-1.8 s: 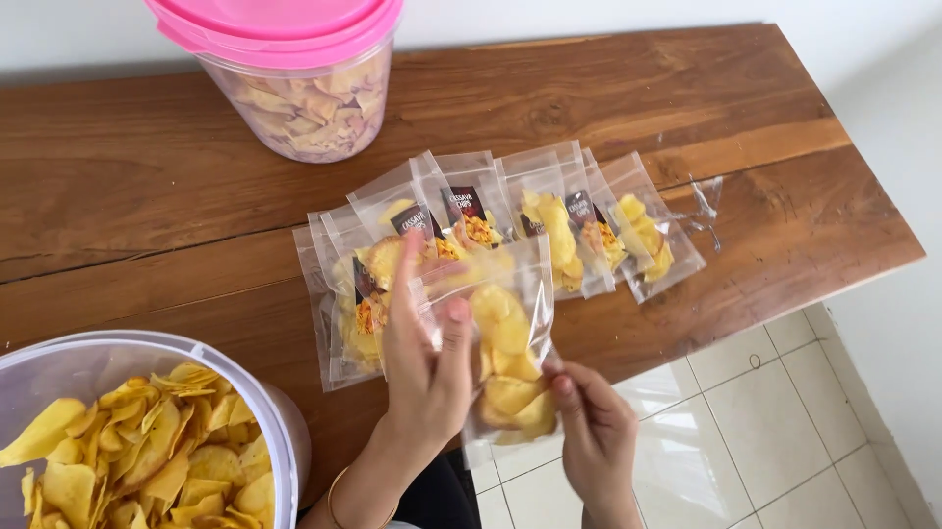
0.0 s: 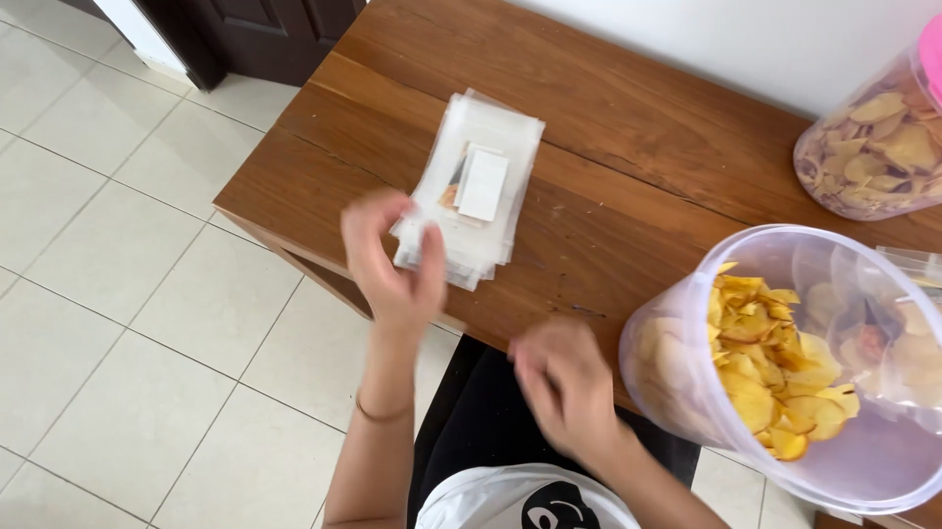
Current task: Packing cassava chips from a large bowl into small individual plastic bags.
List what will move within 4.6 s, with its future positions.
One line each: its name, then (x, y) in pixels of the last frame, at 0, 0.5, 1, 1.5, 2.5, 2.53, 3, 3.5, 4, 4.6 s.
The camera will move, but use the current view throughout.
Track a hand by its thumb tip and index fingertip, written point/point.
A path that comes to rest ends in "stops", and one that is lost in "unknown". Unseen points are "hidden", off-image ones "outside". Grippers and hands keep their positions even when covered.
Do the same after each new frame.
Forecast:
clear zip bag with label: (480, 184) (465, 177) (484, 172) (487, 191) outside outside outside outside outside outside
left hand: (430, 231)/(412, 218) (442, 217)/(429, 189) (440, 218)/(430, 194) (389, 219)/(399, 185) outside outside outside outside outside outside
right hand: (532, 359)/(524, 363) (489, 216)/(509, 239) (523, 212)/(518, 222) (520, 251)/(514, 257) outside outside outside outside outside/(701, 509) outside

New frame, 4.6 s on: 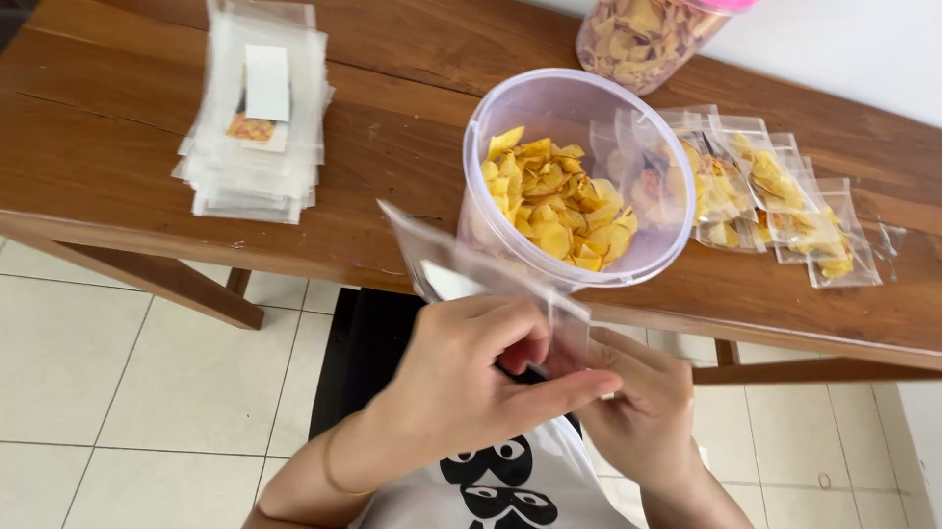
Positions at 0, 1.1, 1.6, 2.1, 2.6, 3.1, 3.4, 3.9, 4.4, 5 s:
clear zip bag with label: (493, 294) (526, 299) (498, 308) (460, 303) (461, 262) (471, 265) (471, 267) (477, 271) stops
yellow cassava chip: hidden hidden hidden hidden hidden hidden hidden (566, 227) (516, 267) hidden
left hand: (603, 379)/(516, 373) (538, 347)/(506, 370) (576, 349)/(574, 292) (533, 309)/(542, 258) (516, 290)/(467, 210) (531, 293)/(480, 212) (532, 293)/(478, 208) (546, 286)/(488, 217) (553, 290)/(486, 214) (549, 285)/(479, 214)
right hand: (556, 374)/(563, 346) (594, 325)/(599, 328) (557, 342)/(599, 349) (532, 320)/(541, 283) (511, 185)/(494, 176) (514, 226)/(495, 192) (533, 222)/(527, 192) (584, 241)/(582, 201) (525, 271)/(528, 257) (543, 244)/(525, 206)

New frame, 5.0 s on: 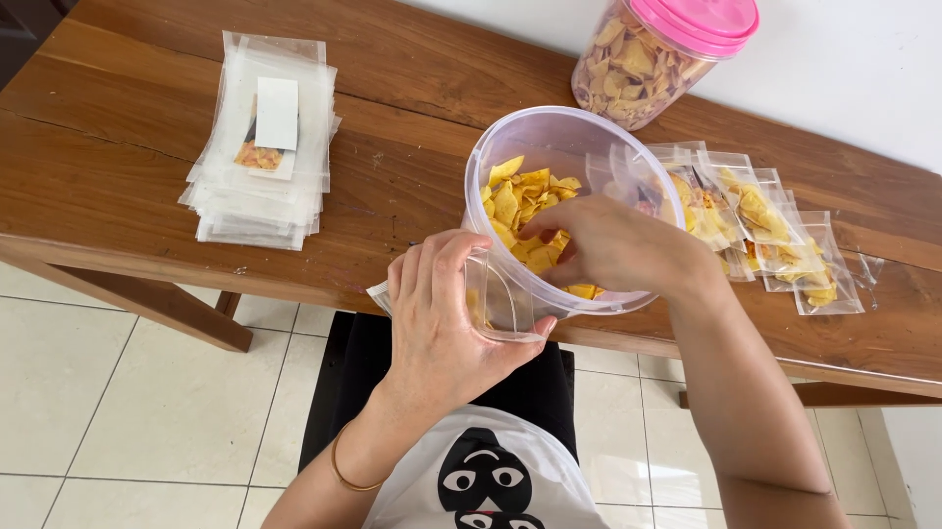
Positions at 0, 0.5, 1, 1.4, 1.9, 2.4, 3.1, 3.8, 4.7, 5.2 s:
clear zip bag with label: (486, 297) (490, 298) (495, 301) (506, 319) (479, 297) (494, 306) (496, 305) (506, 308) (490, 305) (497, 306)
yellow cassava chip: hidden (552, 248) (565, 293) (518, 328) hidden hidden hidden hidden hidden hidden
round yellow cassava chip: hidden hidden hidden hidden hidden hidden (573, 220) (537, 291) hidden hidden
left hand: (552, 317)/(485, 248) (555, 313)/(492, 247) (560, 326)/(500, 248) (565, 345)/(520, 267) (541, 321)/(472, 241) (560, 329)/(500, 258) (560, 322)/(497, 253) (566, 326)/(506, 254) (524, 318)/(498, 254) (533, 319)/(504, 256)
right hand: (543, 274)/(525, 236) (566, 255)/(564, 245) (595, 311)/(596, 299) (545, 322)/(528, 313) (595, 224)/(584, 206) (549, 277)/(542, 268) (591, 213)/(589, 171) (559, 302)/(555, 220) (529, 263)/(526, 231) (569, 241)/(564, 210)

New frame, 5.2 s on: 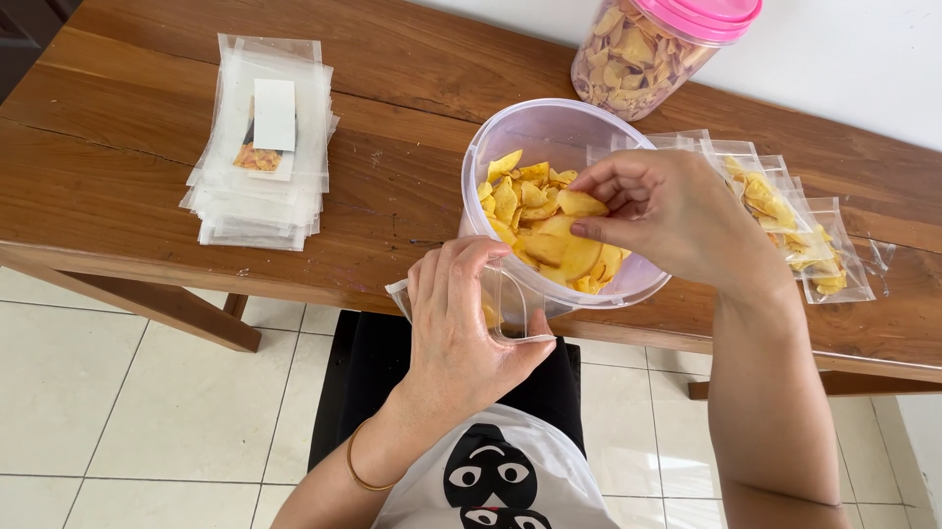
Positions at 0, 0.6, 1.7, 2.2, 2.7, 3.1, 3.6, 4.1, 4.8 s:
clear zip bag with label: (497, 304) (502, 303) (497, 300) (495, 297) (497, 313) (502, 317) (528, 356) (601, 358) (750, 342)
pair of yellow cassava chips: (574, 223) (587, 213) (513, 309) hidden hidden hidden hidden hidden hidden
left hand: (534, 316)/(503, 253) (539, 315)/(504, 245) (559, 296)/(498, 243) (534, 311)/(490, 247) (556, 331)/(495, 256) (565, 333)/(496, 267) (528, 302)/(498, 339) (606, 333)/(607, 295) (766, 317)/(760, 311)
right hand: (569, 237)/(564, 206) (595, 202)/(610, 160) (540, 309)/(528, 291) (508, 356)/(504, 334) (494, 383)/(498, 323) (486, 379)/(524, 349) (596, 330)/(582, 324) (683, 329)/(671, 314) (780, 323)/(764, 331)

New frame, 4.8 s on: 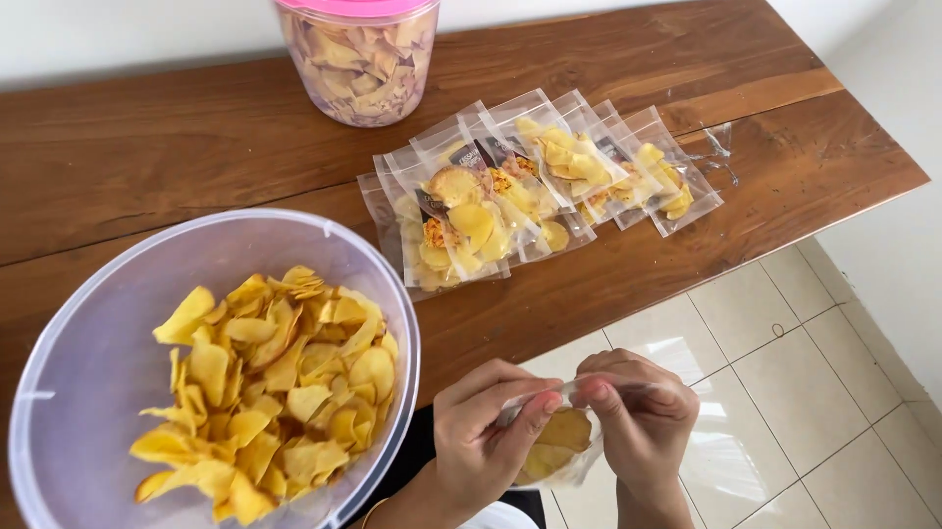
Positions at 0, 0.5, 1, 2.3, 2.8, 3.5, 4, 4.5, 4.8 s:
clear zip bag with label: (556, 433) (556, 347) (538, 277) (519, 155) stops
left hand: (558, 402)/(554, 388) (532, 289)/(554, 297) (478, 262)/(473, 224) unknown
right hand: (585, 384)/(579, 390) (611, 291)/(579, 310) (592, 288)/(595, 322) unknown

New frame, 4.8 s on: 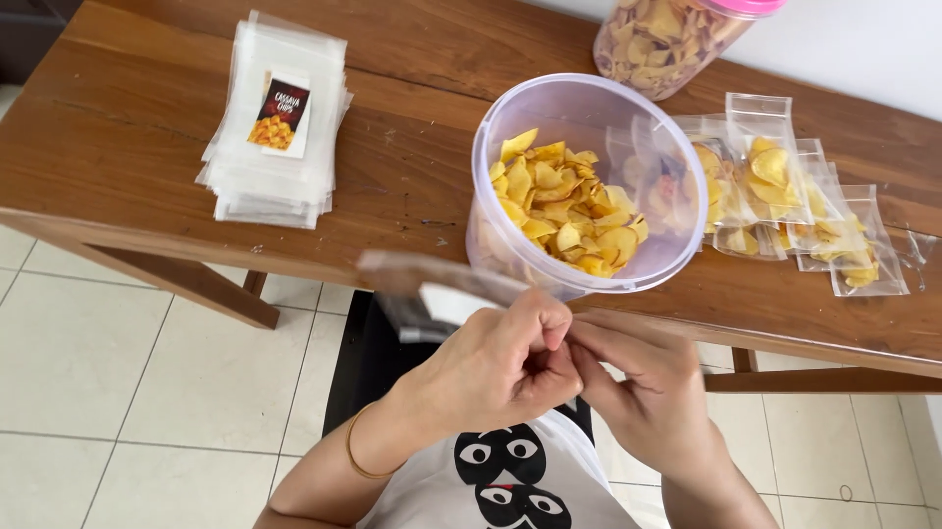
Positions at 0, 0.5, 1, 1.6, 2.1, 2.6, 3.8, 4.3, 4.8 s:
clear zip bag with label: (464, 301) (502, 281) (478, 317) (472, 309) (523, 310) (518, 307) (465, 296) (467, 287) (455, 283)
left hand: (553, 358)/(543, 338) (579, 348)/(565, 329) (588, 322)/(606, 272) (585, 303)/(593, 264) (590, 423)/(518, 319) (564, 348)/(513, 381) (539, 314)/(498, 214) (542, 302)/(509, 214) (535, 277)/(491, 206)
right hand: (566, 344)/(554, 337) (593, 317)/(604, 315) (616, 340)/(605, 310) (580, 337)/(574, 330) (582, 356)/(576, 348) (585, 338)/(587, 340) (608, 181)/(593, 176) (578, 232)/(570, 233) (542, 266)/(547, 261)

